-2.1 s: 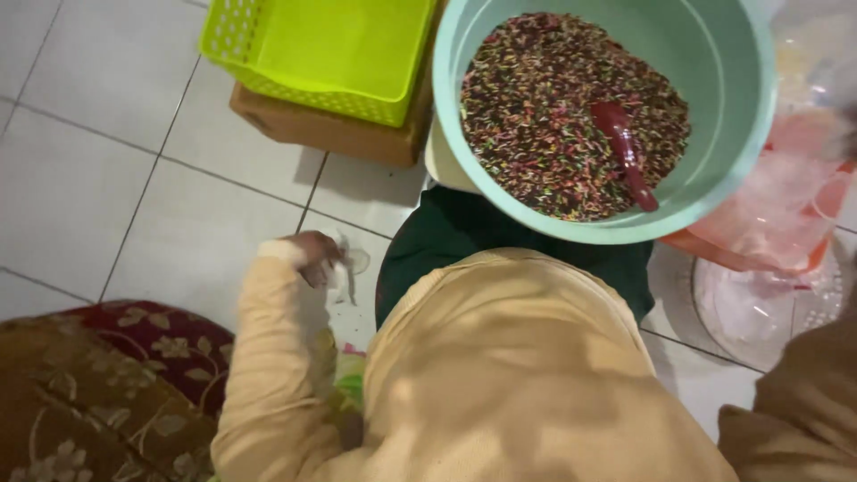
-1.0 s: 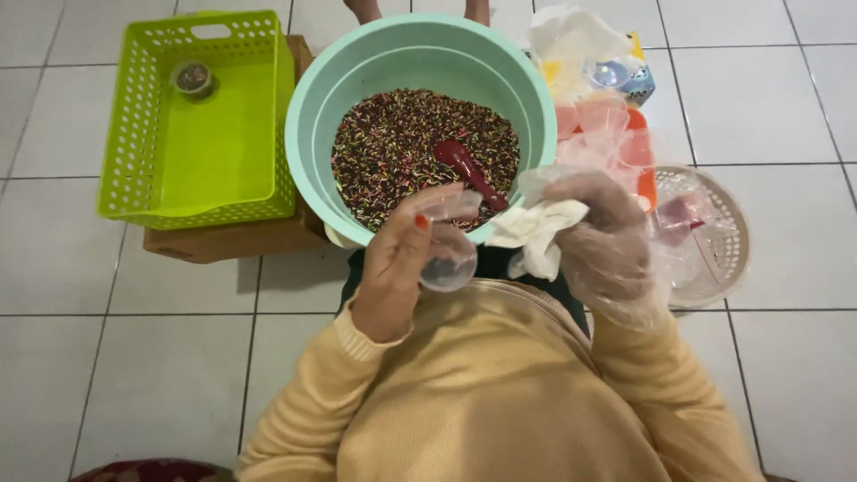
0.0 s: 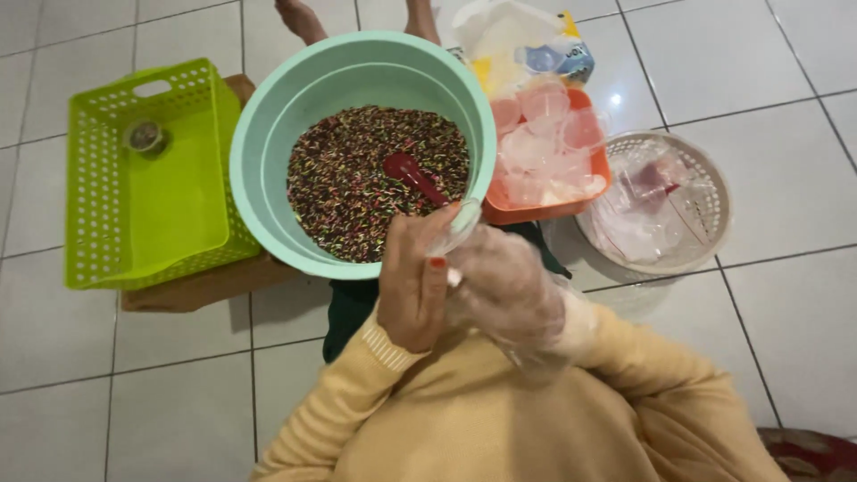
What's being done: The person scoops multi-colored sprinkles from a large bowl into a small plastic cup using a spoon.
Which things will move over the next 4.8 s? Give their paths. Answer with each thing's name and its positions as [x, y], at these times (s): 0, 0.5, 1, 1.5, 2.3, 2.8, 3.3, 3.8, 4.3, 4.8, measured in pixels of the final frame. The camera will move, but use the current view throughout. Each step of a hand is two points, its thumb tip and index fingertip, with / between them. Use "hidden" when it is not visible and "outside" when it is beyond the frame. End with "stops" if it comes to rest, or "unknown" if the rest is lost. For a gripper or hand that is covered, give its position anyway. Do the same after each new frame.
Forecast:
small clear plastic cup with hinged lid: [453, 261] [413, 283] [326, 271] [266, 243] [293, 184] [304, 185] [310, 186] [308, 183] [317, 178] [317, 179]
dark red plastic spoon: [414, 177] [414, 177] [414, 177] [409, 181] [406, 130] [397, 142] [323, 149] [386, 152] [335, 135] [381, 143]
crumpled white tissue: [455, 274] [498, 190] [511, 121] [526, 134] stops
left hand: [432, 260]/[455, 206] [398, 247]/[433, 223] [271, 246]/[317, 205] [200, 231]/[234, 179] [260, 163]/[262, 131] [260, 159]/[280, 131] [272, 166]/[289, 140] [264, 161]/[279, 131] [285, 162]/[290, 132] [286, 163]/[296, 138]
right hand: [447, 285]/[431, 265] [520, 192]/[512, 172] [515, 136]/[517, 129] [469, 163]/[457, 135] [417, 120]/[415, 100] [408, 133]/[393, 131] [375, 113]/[377, 122] [383, 124]/[388, 121] [372, 119]/[340, 126] [406, 120]/[397, 130]

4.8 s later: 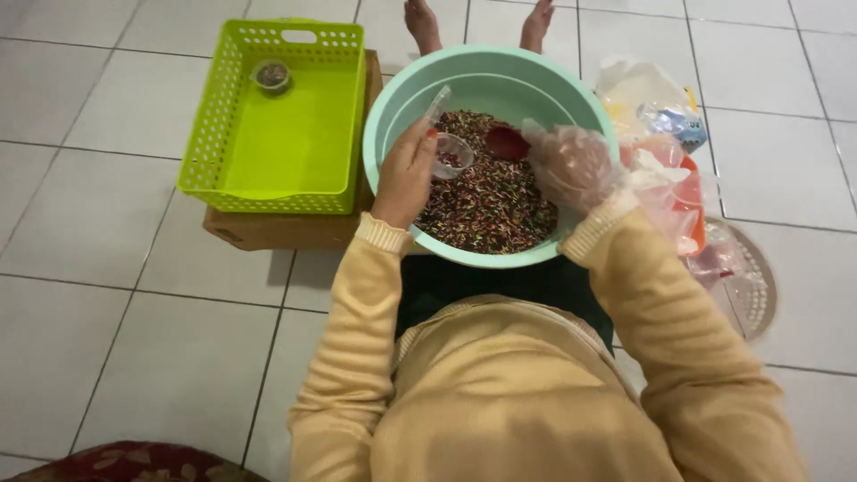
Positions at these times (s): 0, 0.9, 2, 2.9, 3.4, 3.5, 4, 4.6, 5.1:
dark red plastic spoon: [512, 143] [527, 124] [514, 123] [499, 120] [513, 147] [517, 146] [509, 108] [515, 135] [502, 117]
right hand: [545, 130]/[531, 137] [543, 92]/[547, 142] [540, 137]/[527, 131] [546, 118]/[518, 102] [536, 131]/[517, 135] [541, 129]/[523, 138] [536, 108]/[516, 106] [540, 128]/[519, 131] [540, 120]/[520, 103]

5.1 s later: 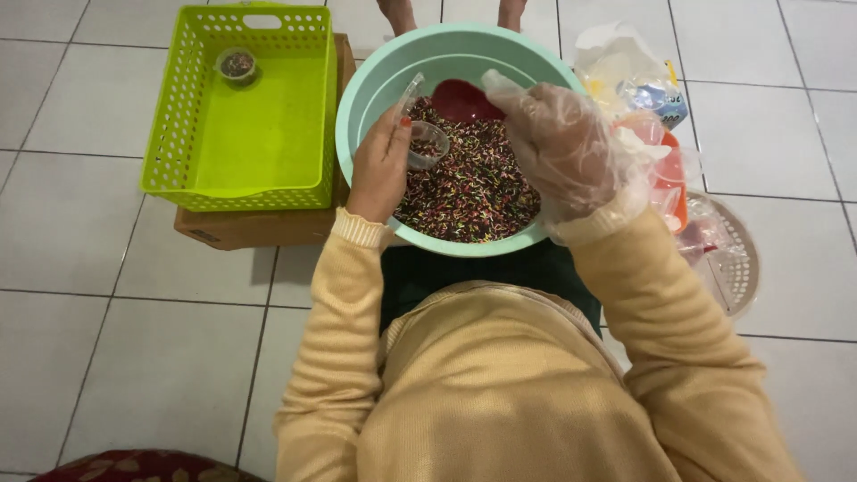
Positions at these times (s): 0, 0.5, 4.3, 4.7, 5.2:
dark red plastic spoon: [469, 103] [495, 136] [494, 118] [499, 131] [479, 104]
right hand: [513, 104]/[491, 87] [511, 113]/[499, 96] [548, 114]/[521, 125] [534, 115]/[515, 124] [509, 94]/[523, 121]

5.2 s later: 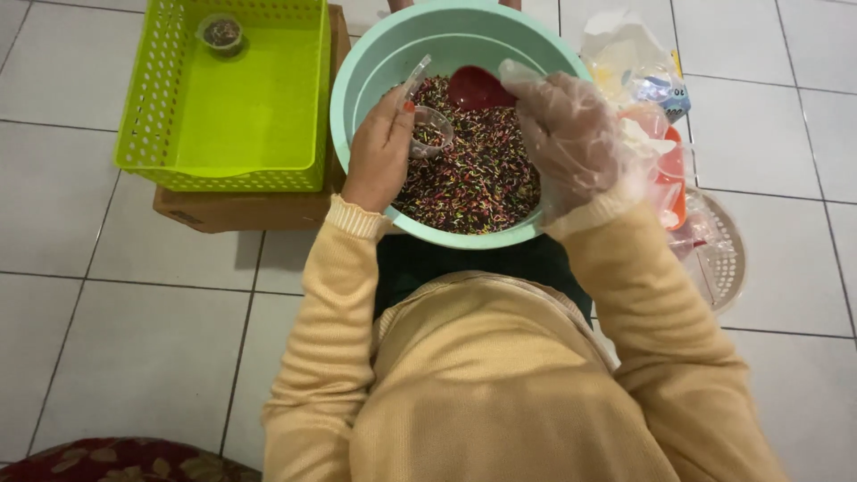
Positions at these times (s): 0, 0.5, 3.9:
dark red plastic spoon: [483, 90] [485, 120] [491, 132]
right hand: [516, 81]/[529, 110] [524, 111]/[502, 111] [521, 126]/[502, 123]

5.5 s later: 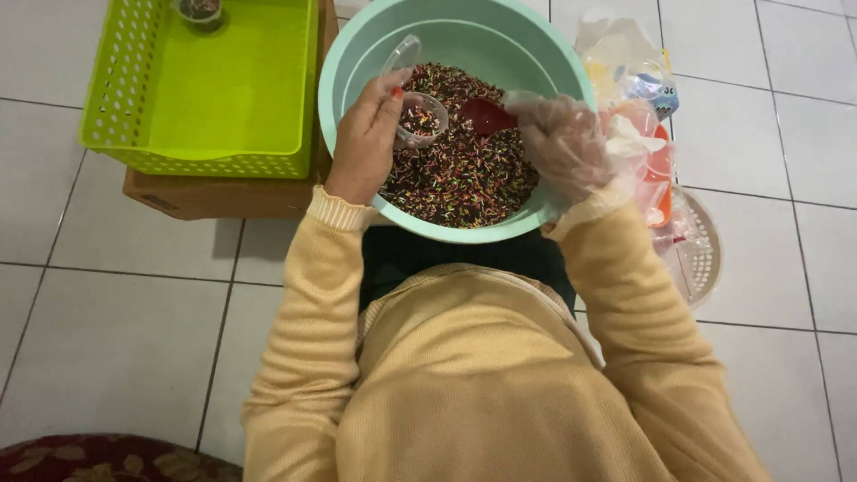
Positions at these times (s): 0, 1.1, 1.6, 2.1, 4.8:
dark red plastic spoon: [493, 118] [492, 120] [466, 89] [500, 119] [486, 122]
right hand: [525, 107]/[504, 115] [524, 113]/[506, 117] [532, 109]/[513, 93] [552, 125]/[518, 118] [524, 114]/[506, 118]

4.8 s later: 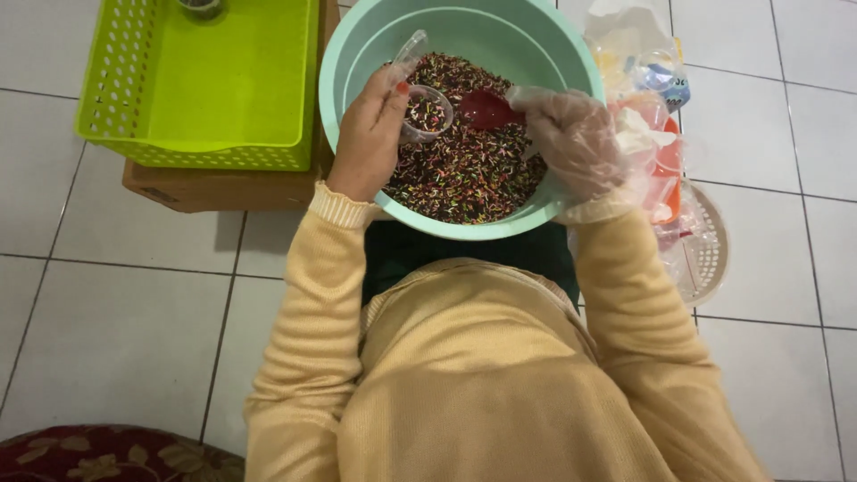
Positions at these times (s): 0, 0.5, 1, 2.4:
dark red plastic spoon: [494, 111] [473, 81] [485, 98] [490, 114]
right hand: [533, 103]/[515, 107] [543, 105]/[521, 81] [509, 104]/[489, 98] [526, 103]/[511, 104]

